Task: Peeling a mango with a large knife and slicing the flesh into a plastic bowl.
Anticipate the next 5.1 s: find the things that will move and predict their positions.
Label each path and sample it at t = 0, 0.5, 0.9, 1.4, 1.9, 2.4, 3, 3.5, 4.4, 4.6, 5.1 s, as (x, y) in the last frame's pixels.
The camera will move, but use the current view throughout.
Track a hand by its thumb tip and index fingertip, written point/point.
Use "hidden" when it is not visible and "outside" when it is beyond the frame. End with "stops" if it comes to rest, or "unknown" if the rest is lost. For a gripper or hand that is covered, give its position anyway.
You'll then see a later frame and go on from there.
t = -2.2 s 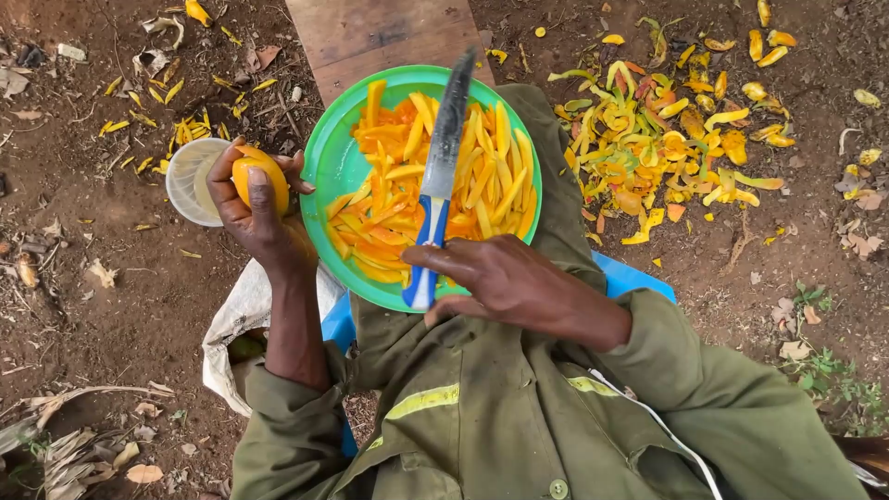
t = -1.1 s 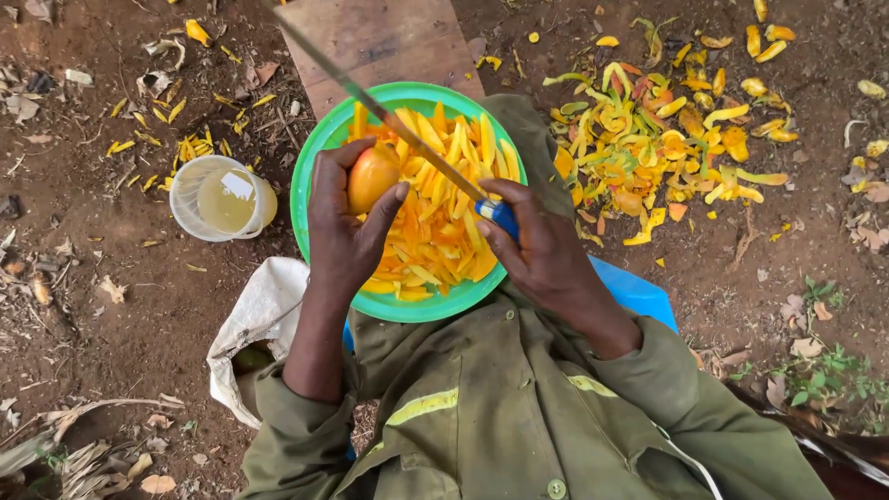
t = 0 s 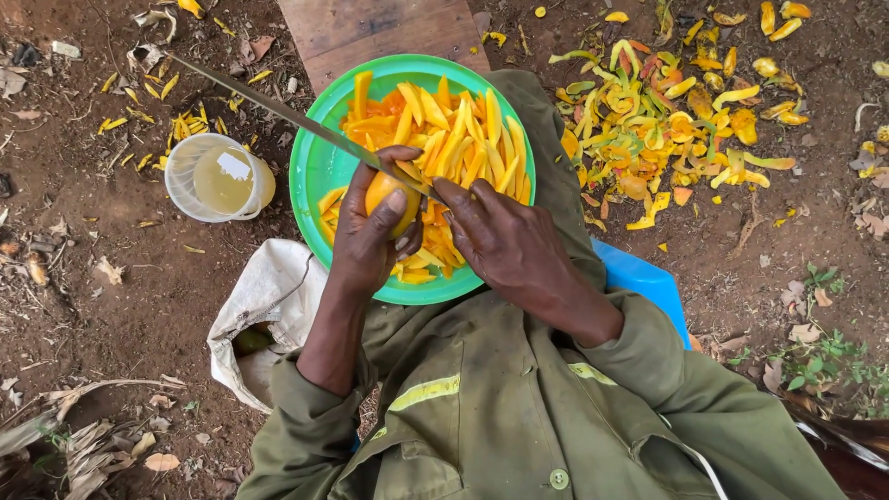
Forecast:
large knife with blue handle: (340, 142) (337, 150) (342, 119) (487, 94) (704, 81) (412, 117) (473, 103) (538, 111) (530, 109) (452, 124) (424, 136)
mango: (393, 199) (387, 202) (393, 199) (394, 194) (383, 183) (406, 173) (401, 173) (235, 147) (361, 169) (402, 184) (424, 190)
green plastic bowl of mango slices: (413, 179) (413, 179) (413, 179) (413, 179) (413, 179) (413, 179) (409, 177) (409, 175) (429, 198) stops
left hand: (399, 197)/(407, 156) (380, 193)/(402, 158) (397, 196)/(406, 167) (404, 205)/(397, 166) (346, 149)/(383, 165) (397, 176)/(407, 143) (414, 189)/(399, 135) (250, 143)/(222, 126) (390, 180)/(350, 142) (415, 197)/(400, 146) (416, 202)/(422, 157)
right hand: (453, 216)/(430, 183) (446, 222)/(434, 193) (423, 195)/(410, 168) (480, 168)/(480, 144) (677, 123)/(667, 117) (432, 192)/(441, 155) (467, 154)/(487, 157) (516, 148)/(535, 152) (532, 155)/(539, 161) (472, 182)/(479, 177) (439, 213)/(456, 188)

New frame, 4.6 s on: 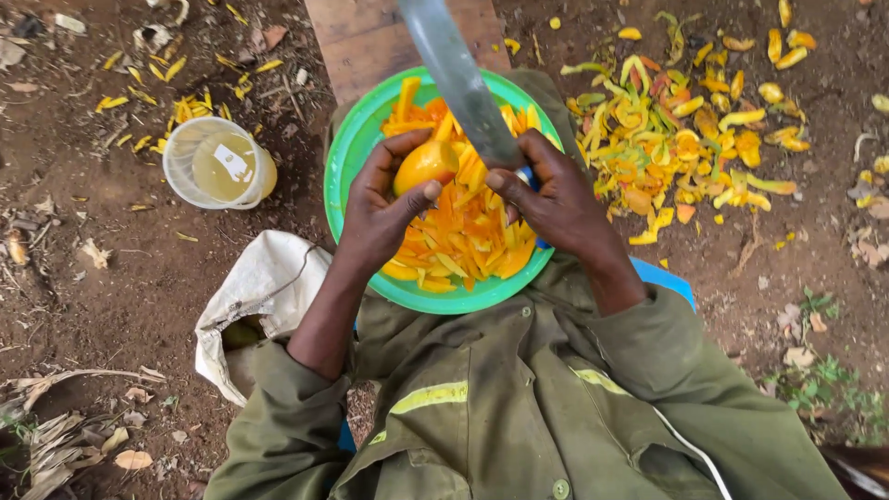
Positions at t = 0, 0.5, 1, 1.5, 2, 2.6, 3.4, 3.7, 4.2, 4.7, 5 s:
large knife with blue handle: (479, 111) (454, 117) (454, 113) (421, 119) (416, 119) (383, 143) (371, 157) (361, 182) (360, 166) (348, 190) (362, 184)
mango: (425, 168) (446, 178) (446, 175) (442, 184) (441, 190) (424, 220) (420, 212) (421, 201) (421, 212) (417, 198) (418, 196)
left hand: (439, 182)/(425, 129) (437, 189)/(445, 143) (439, 193)/(440, 145) (443, 196)/(438, 150) (413, 180)/(442, 150) (396, 187)/(433, 177) (392, 176)/(429, 171) (399, 175)/(426, 173) (395, 167)/(416, 169) (403, 170)/(423, 169) (404, 176)/(422, 170)
right hand: (496, 173)/(503, 168) (464, 199)/(481, 175) (467, 186)/(484, 175) (467, 184)/(478, 189) (467, 178)/(477, 199) (432, 234)/(456, 218) (411, 239)/(433, 206) (420, 237)/(437, 225) (419, 260)/(440, 233) (416, 239)/(441, 225) (419, 231)/(435, 223)

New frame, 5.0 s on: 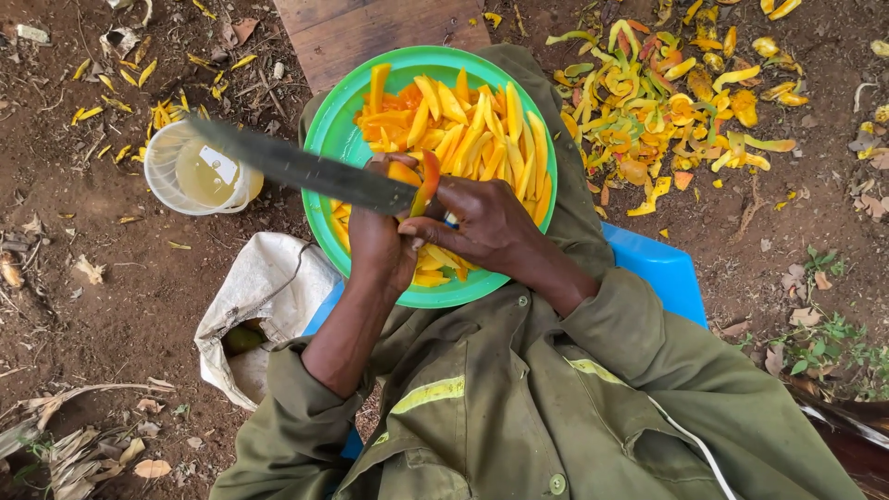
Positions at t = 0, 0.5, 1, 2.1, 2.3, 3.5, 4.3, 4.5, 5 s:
large knife with blue handle: (340, 181) (416, 99) (416, 92) (403, 103) (408, 102) (357, 144) (350, 156) (353, 147) (347, 143)
mango: (404, 187) (423, 176) (425, 170) (422, 175) (425, 170) (415, 197) (408, 196) stops
left hand: (387, 168)/(406, 160) (416, 180)/(431, 154) (413, 176)/(422, 150) (428, 183)/(423, 155) (425, 179)/(422, 147) (385, 175)/(417, 141) (373, 171)/(404, 155) (358, 176)/(375, 150) (366, 180)/(358, 150)
right hand: (405, 225)/(422, 216) (456, 192)/(479, 181) (459, 168)/(477, 168) (450, 173)/(465, 183) (446, 182)/(469, 180) (424, 210)/(448, 212) (416, 232)/(440, 223) (413, 225)/(442, 214) (419, 207)/(437, 215)

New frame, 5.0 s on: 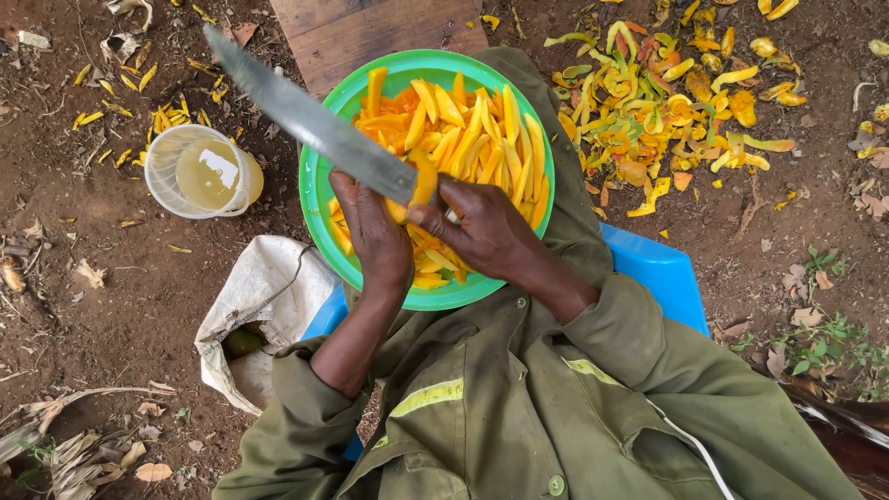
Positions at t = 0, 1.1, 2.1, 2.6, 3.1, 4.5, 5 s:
large knife with blue handle: (344, 146) (396, 102) (416, 94) (399, 103) (368, 124) (385, 121) (398, 112)
mango: (403, 200) (408, 169) (422, 166) (422, 170) (406, 198) (422, 193) (410, 171)
left hand: (363, 182)/(356, 153) (420, 176)/(393, 154) (408, 167)/(407, 126) (414, 174)/(406, 130) (373, 162)/(384, 133) (399, 166)/(410, 129) (401, 163)/(399, 141)
right hand: (416, 210)/(434, 217) (452, 178)/(472, 184) (447, 174)/(465, 175) (440, 174)/(448, 184) (415, 215)/(437, 192) (430, 215)/(460, 203) (446, 189)/(466, 188)

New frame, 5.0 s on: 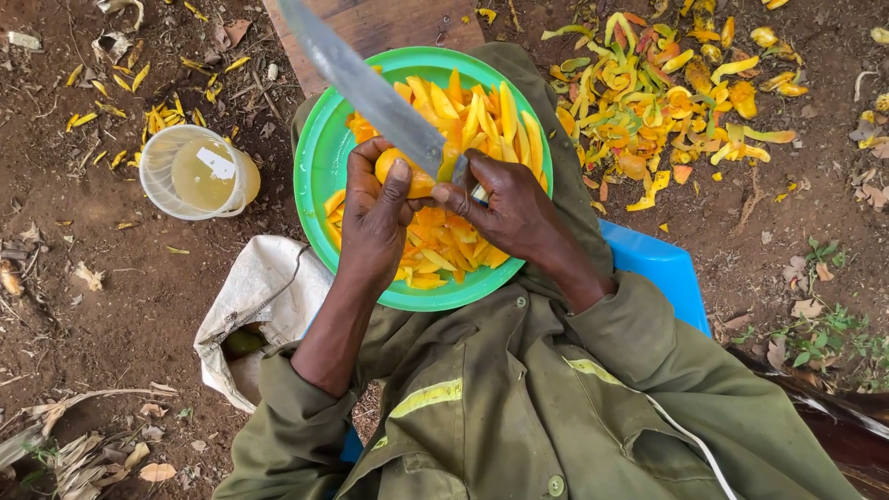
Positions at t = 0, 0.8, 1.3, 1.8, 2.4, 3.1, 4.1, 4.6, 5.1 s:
large knife with blue handle: (392, 114) (413, 94) (412, 94) (392, 111) (378, 115) (354, 134) (355, 139) (419, 127) (435, 103)
mango: (406, 174) (412, 174) (414, 168) (405, 177) (409, 182) (398, 205) (391, 207) (413, 200) (406, 200)
left hand: (396, 166)/(394, 142) (416, 181)/(388, 155) (408, 175)/(404, 136) (405, 187)/(390, 151) (374, 183)/(397, 148) (380, 170)/(383, 150) (381, 159)/(386, 141) (435, 185)/(434, 166) (411, 165)/(419, 154)
right hand: (442, 192)/(462, 190) (443, 174)/(463, 182) (437, 180)/(464, 180) (437, 186)/(456, 198) (436, 178)/(452, 206) (405, 216)/(417, 181) (434, 197)/(451, 225) (454, 188)/(456, 220) (458, 181)/(475, 167)

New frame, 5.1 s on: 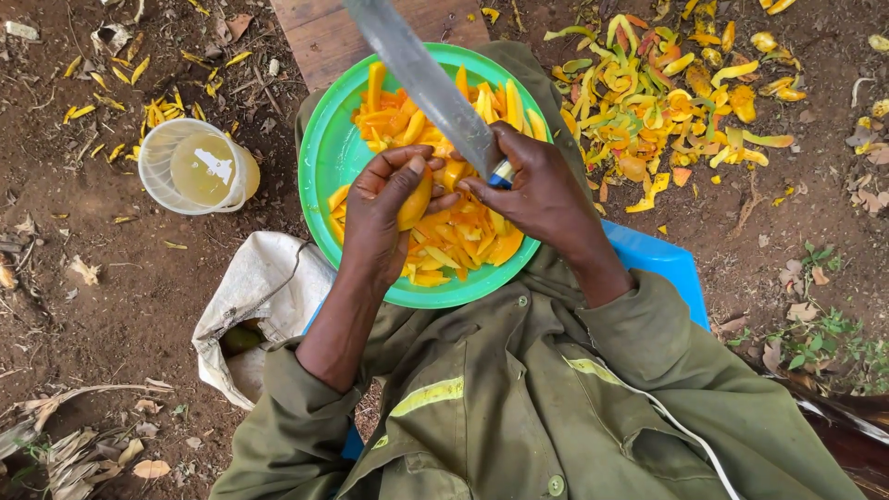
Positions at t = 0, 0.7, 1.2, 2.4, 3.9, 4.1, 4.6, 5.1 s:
large knife with blue handle: (444, 100) (634, 89) (738, 69) (344, 148) (457, 98) (704, 107) (675, 101) (420, 159)
mango: (413, 197) (343, 175) (366, 183) (397, 207) (381, 188) (379, 183) stops
left hand: (419, 161)/(426, 151) (295, 147)/(340, 134) (312, 151)/(367, 146) (384, 160)/(392, 147) (321, 156)/(385, 143) (307, 155)/(385, 137) (301, 159)/(398, 147) (309, 153)/(377, 156)
right hand: (466, 178)/(482, 165) (574, 95)/(591, 68) (665, 66)/(730, 19) (412, 212)/(422, 204) (474, 168)/(490, 196) (744, 53)/(687, 93) (662, 96)/(654, 98) (454, 224)/(456, 233)

